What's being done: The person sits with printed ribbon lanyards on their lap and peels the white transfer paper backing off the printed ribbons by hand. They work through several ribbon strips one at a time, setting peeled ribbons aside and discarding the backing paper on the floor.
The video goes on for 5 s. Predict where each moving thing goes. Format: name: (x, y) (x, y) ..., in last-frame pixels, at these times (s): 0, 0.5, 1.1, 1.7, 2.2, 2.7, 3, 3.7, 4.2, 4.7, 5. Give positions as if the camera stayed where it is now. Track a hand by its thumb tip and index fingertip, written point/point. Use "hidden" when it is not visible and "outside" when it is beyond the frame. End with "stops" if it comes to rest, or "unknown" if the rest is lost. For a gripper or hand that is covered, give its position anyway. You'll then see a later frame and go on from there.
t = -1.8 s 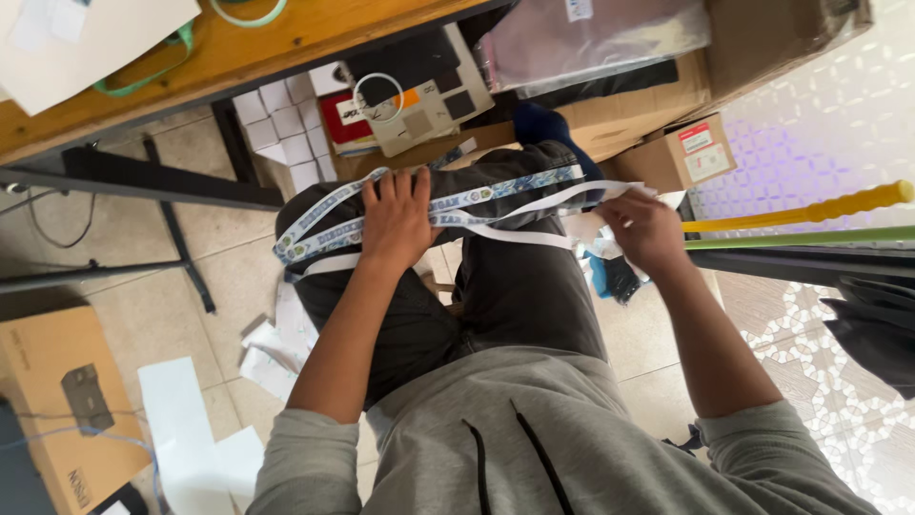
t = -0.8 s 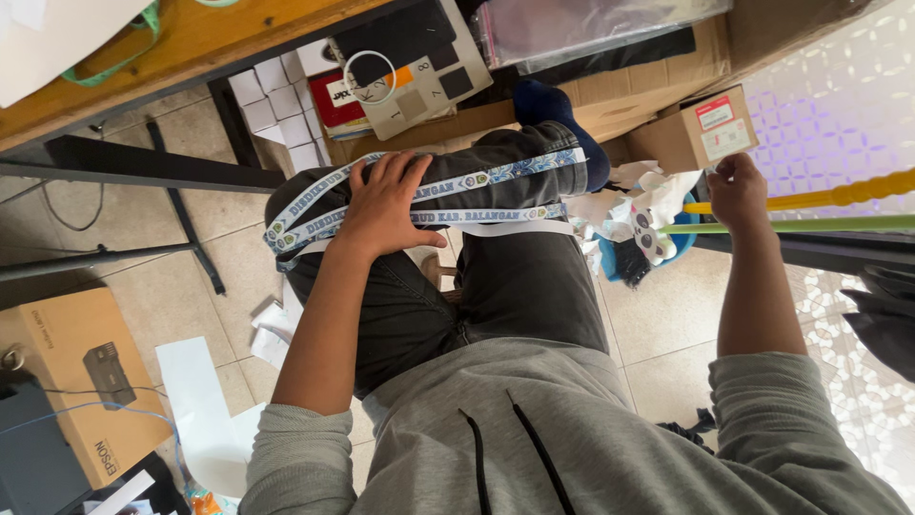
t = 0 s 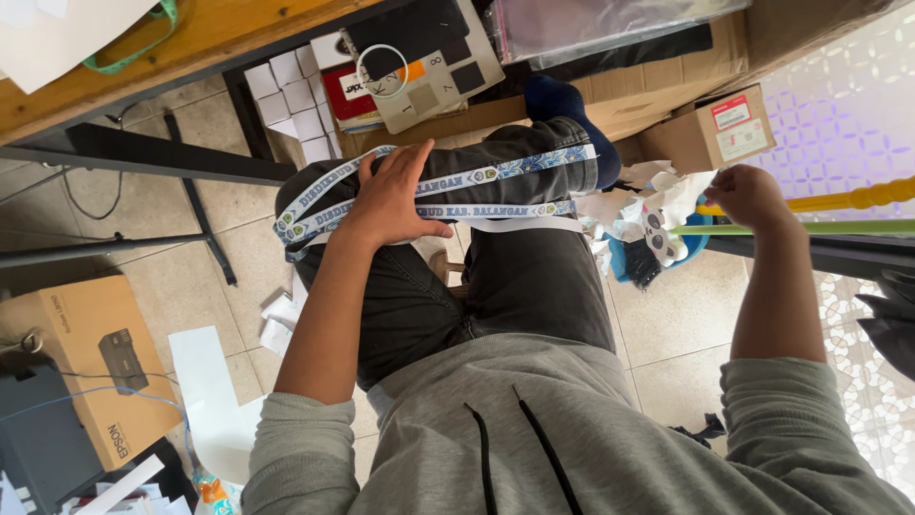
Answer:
blue and white printed lanyard ribbons: (450, 195) (446, 197) (421, 196) (418, 198) (399, 197) (379, 198) (412, 194) (415, 194) (400, 199) (433, 189) (445, 191)
left hand: (448, 245)/(428, 142) (422, 159)/(394, 103) (589, 260)/(589, 231) (493, 286)/(494, 261) (318, 211)/(306, 206) (315, 214)/(317, 211) (326, 226)/(314, 217) (329, 256)/(334, 261) (327, 239)/(322, 236) (298, 238)/(301, 229) (302, 240)/(305, 229)
right hand: (701, 189)/(708, 189) (712, 172)/(698, 178) (714, 210)/(710, 186) (744, 139)/(752, 145) (410, 165)/(400, 142) (394, 186)/(405, 174) (469, 156)/(493, 147) (418, 257)/(417, 237) (431, 202)/(437, 192) (608, 128)/(620, 125) (665, 132)/(672, 131)

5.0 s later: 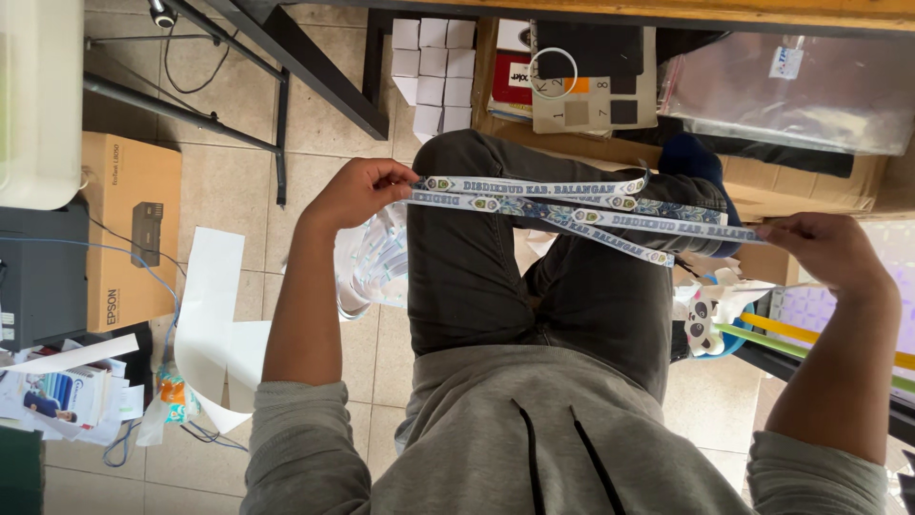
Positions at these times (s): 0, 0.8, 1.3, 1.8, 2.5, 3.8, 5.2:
blue and white printed lanyard ribbons: (550, 203) (557, 201) (527, 192) (540, 191) (556, 237) (509, 36) outside
left hand: (409, 192)/(415, 184) (409, 194)/(402, 200) (270, 176)/(252, 173) (488, 202)/(487, 180) (516, 216)/(523, 210) (503, 54)/(486, 6) outside
right hand: (768, 234)/(771, 235) (809, 227)/(822, 237) (650, 191)/(661, 192) (603, 196)/(619, 161) (663, 294)/(670, 280) (542, 81)/(521, 85) outside

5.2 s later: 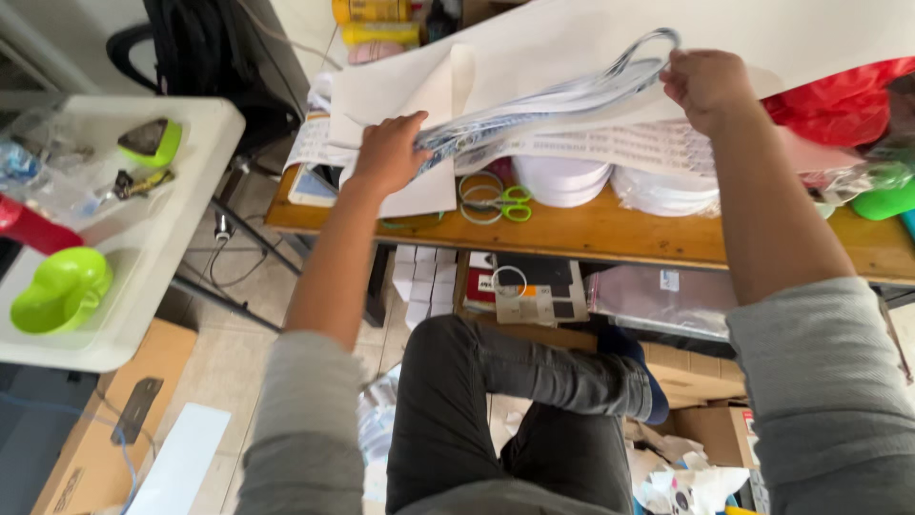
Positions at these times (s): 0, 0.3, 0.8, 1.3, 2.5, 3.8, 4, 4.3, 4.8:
blue and white printed lanyard ribbons: (550, 109) (523, 125) (488, 125) (488, 125) (488, 125) (488, 125) (488, 125) (488, 125) hidden
long white transfer paper strip: hidden hidden hidden hidden (343, 430) (297, 372) (335, 386) (477, 355) (632, 400)
left hand: (428, 150)/(424, 116) (422, 182)/(431, 153) (412, 270)/(410, 264) (320, 391)/(317, 386) (376, 406)/(367, 402) (277, 372)/(269, 364) (330, 334)/(330, 325) (474, 293)/(464, 286) (521, 428)/(543, 374)
right hand: (664, 48)/(667, 48) (599, 140)/(611, 110) (548, 262)/(549, 250) (483, 332)/(478, 317) (388, 385)/(385, 356) (418, 346)/(415, 329) (424, 295)/(413, 281) (519, 300)/(471, 276) (814, 309)/(808, 294)

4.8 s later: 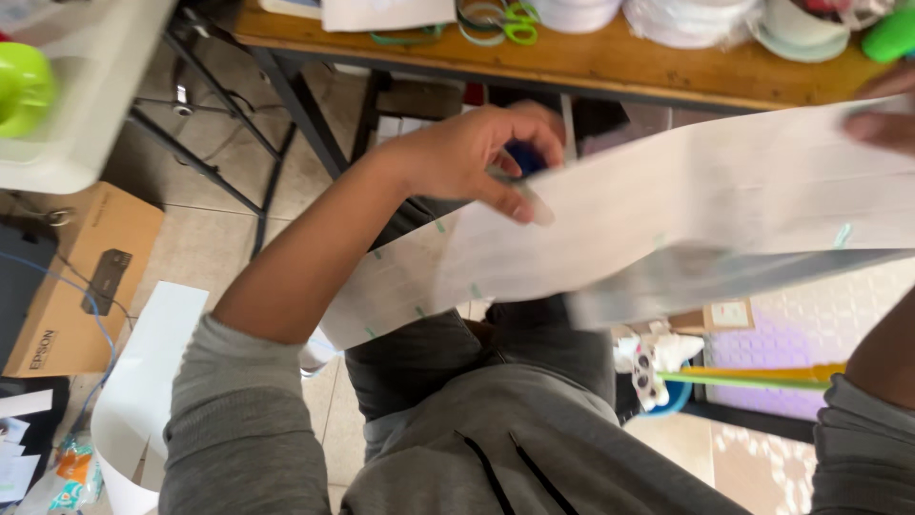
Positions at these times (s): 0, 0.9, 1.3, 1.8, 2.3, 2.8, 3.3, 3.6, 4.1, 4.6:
long white transfer paper strip: (629, 215) (789, 300) (705, 229) (549, 231) (530, 229) (530, 229) (538, 236) (534, 229) (540, 227) (522, 223)
torn white paper scrap: hidden hidden hidden hidden hidden (399, 201) (354, 232) (388, 231) (410, 242) (397, 257)
left hand: (523, 219)/(548, 172) (598, 295)/(619, 207) (543, 250)/(549, 233) (412, 194)/(411, 186) (418, 197)/(417, 195) (399, 211)/(384, 209) (344, 218)/(335, 224) (390, 230)/(381, 223) (409, 253)/(398, 250) (393, 243)/(392, 235)
right hand: (817, 126)/(813, 114) (862, 239)/(852, 233) (813, 241)/(803, 237) (668, 228)/(681, 213) (425, 223)/(425, 188) (429, 223)/(427, 191) (431, 221)/(429, 189) (431, 222)/(430, 190) (432, 219)/(430, 189) (422, 258)/(424, 231)

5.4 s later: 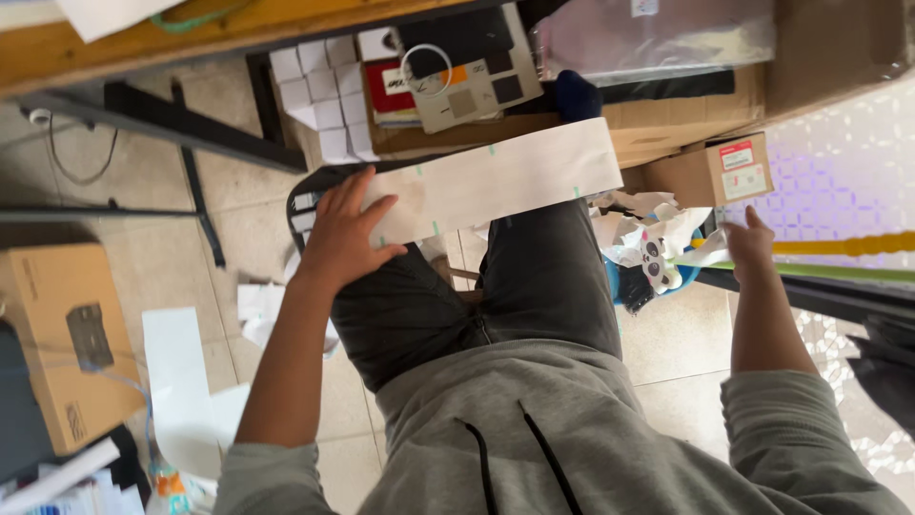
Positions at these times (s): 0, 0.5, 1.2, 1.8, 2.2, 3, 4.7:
long white transfer paper strip: (493, 182) (500, 176) (504, 178) (493, 180) (502, 175) (518, 179) (792, 155)
blue and white printed lanyard ribbons: (306, 212) (322, 210) (322, 210) (323, 196) (326, 210) (376, 255) hidden
left hand: (403, 252)/(393, 203) (392, 231)/(392, 235) (403, 222)/(398, 227) (347, 227)/(336, 205) (385, 212)/(377, 218) (382, 220)/(367, 191) (711, 311)/(721, 275)
right hand: (724, 201)/(741, 201) (422, 234)/(411, 185) (418, 228)/(405, 191) (401, 215)/(394, 196) (412, 198)/(412, 192) (407, 189)/(409, 167) (913, 104)/(904, 103)

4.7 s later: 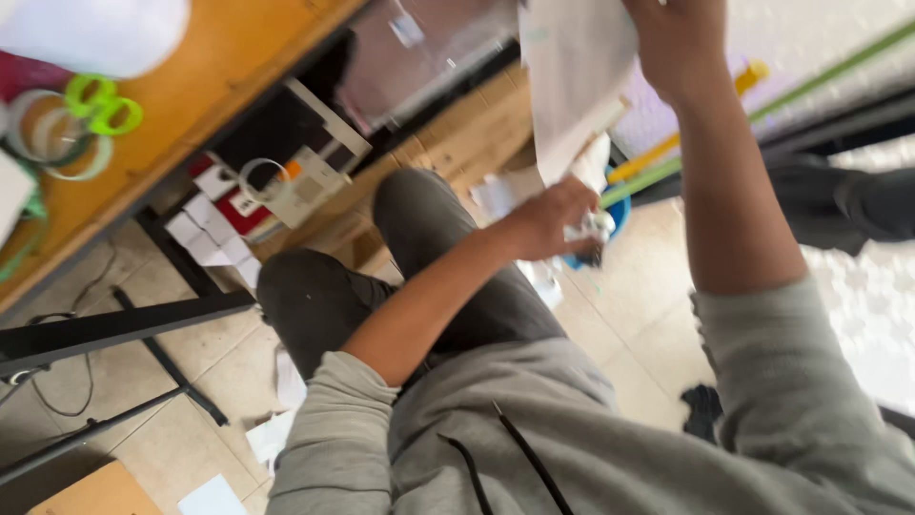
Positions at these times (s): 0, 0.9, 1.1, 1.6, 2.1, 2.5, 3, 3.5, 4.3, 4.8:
long white transfer paper strip: (575, 86) (366, 221) (367, 273) (419, 229) (400, 246) (428, 238) (432, 243) (422, 222) (453, 237) (483, 213)
blue and white printed lanyard ribbons: hidden (338, 229) (336, 241) (332, 259) (326, 303) (347, 256) (304, 263) (344, 265) (381, 277) (428, 237)
torn white paper scrap: hidden hidden hidden (246, 321) (262, 334) (247, 370) (340, 223) hidden hidden hidden
left hand: (601, 246)/(597, 210) (355, 274)/(350, 268) (317, 281)/(315, 277) (224, 324)/(216, 325) (235, 318)/(229, 299) (186, 350)/(188, 347) (353, 237)/(327, 208) (529, 204)/(524, 151) (326, 321)/(312, 309) (407, 264)/(407, 245)
right hand: outside (356, 154)/(361, 176) (372, 259)/(376, 255) (399, 210)/(405, 207) (364, 320)/(328, 264) (380, 271)/(388, 270) (381, 282)/(371, 267) (380, 293)/(371, 283) (473, 212)/(457, 198) (488, 198)/(476, 182)

